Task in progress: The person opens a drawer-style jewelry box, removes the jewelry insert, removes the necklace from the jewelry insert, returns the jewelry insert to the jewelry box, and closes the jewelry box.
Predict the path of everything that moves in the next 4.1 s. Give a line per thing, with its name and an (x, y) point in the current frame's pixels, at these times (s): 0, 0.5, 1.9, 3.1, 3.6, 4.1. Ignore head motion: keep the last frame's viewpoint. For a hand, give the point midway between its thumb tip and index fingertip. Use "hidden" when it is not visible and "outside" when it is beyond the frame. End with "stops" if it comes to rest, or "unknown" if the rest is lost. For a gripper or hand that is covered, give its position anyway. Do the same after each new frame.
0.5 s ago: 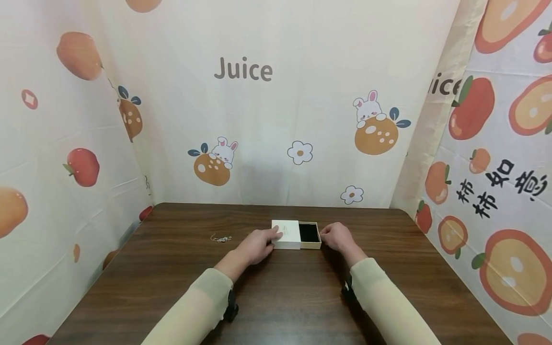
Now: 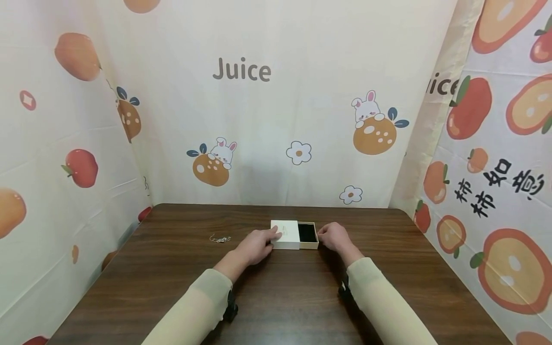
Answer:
right hand: (319, 238) (318, 238) (312, 238) (303, 240) stops

